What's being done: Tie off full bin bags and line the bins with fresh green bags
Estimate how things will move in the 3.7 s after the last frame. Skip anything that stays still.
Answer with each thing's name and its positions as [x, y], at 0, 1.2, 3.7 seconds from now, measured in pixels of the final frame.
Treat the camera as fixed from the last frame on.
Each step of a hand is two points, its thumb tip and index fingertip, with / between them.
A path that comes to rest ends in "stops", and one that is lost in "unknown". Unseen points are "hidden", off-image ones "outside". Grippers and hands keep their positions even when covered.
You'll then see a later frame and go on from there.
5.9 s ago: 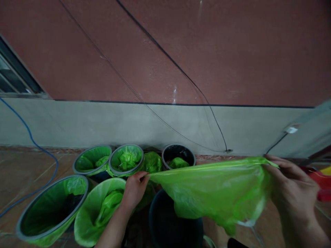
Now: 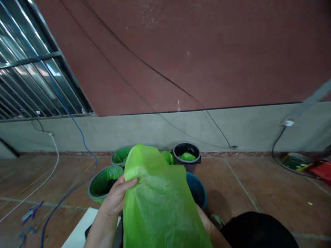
green plastic bin bag: [159, 203] [214, 214] [188, 192]
left hand: [138, 181]/[140, 174] [169, 186]/[170, 182] [176, 189]/[176, 193]
right hand: [186, 199]/[177, 208] [246, 192]/[249, 179] [213, 207]/[214, 206]

